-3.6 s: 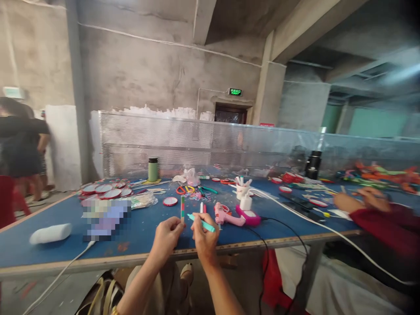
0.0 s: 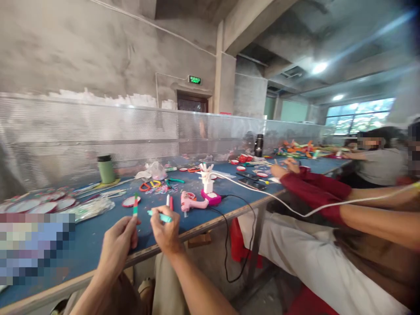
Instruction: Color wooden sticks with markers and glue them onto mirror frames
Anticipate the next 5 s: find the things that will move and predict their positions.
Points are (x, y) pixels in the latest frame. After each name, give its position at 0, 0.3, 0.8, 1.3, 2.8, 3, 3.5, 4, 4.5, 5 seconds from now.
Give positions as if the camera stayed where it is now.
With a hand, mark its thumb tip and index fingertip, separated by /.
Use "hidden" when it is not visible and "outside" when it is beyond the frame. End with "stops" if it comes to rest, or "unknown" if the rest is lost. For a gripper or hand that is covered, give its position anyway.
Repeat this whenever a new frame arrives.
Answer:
mint green marker: (160, 216) (161, 216) (160, 214) (159, 212) (148, 214) (148, 214) (145, 215) stops
right hand: (154, 212)/(150, 216) (153, 210)/(150, 216) (151, 209)/(150, 215) (150, 206)/(149, 212) (140, 209)/(138, 213) (139, 210)/(137, 215) (137, 212)/(135, 216) (137, 213)/(134, 217) (140, 211)/(138, 214) (137, 213)/(134, 217)

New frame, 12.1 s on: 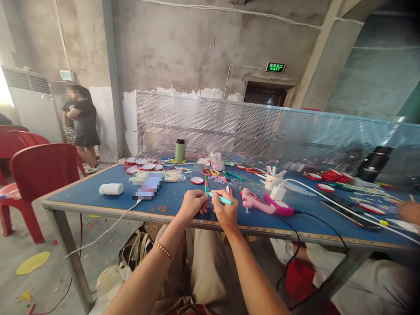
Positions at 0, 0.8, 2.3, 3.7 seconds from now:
right hand: (215, 193)/(210, 194) (216, 192)/(211, 194) (218, 191)/(213, 191) (231, 194)/(222, 188)

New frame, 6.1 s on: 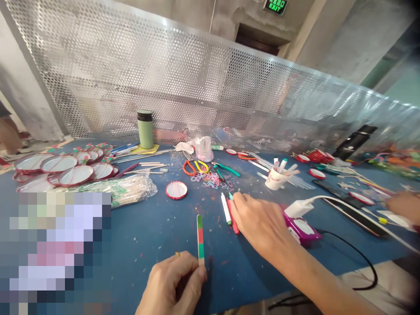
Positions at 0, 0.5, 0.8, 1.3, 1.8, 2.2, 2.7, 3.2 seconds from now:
striped wooden craft stick: (200, 240) (197, 232) (200, 229) (192, 224) (195, 227) (195, 223) stops
mint green marker: (231, 197) (236, 208) stops
left hand: (208, 264)/(199, 297) (205, 257)/(201, 287) (204, 255)/(198, 286) (184, 268)/(188, 285) (182, 270)/(190, 272) (199, 261)/(203, 241) (202, 270)/(206, 244) (207, 272)/(208, 248)
right hand: (237, 207)/(236, 215) (206, 254)/(207, 272) (206, 248)/(211, 271) (201, 234)/(205, 247) (208, 247)/(201, 250) (209, 254)/(199, 248) (216, 256)/(210, 264) (242, 220)/(239, 227)

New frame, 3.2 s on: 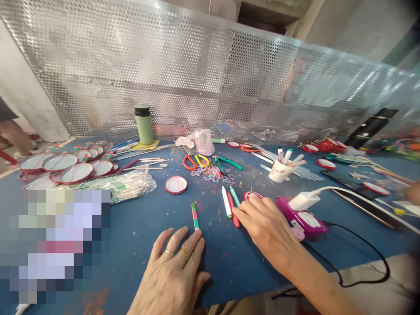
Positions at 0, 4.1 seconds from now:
red marker: (232, 209) (208, 213)
right hand: (241, 213)/(239, 220) (206, 213)/(202, 211)

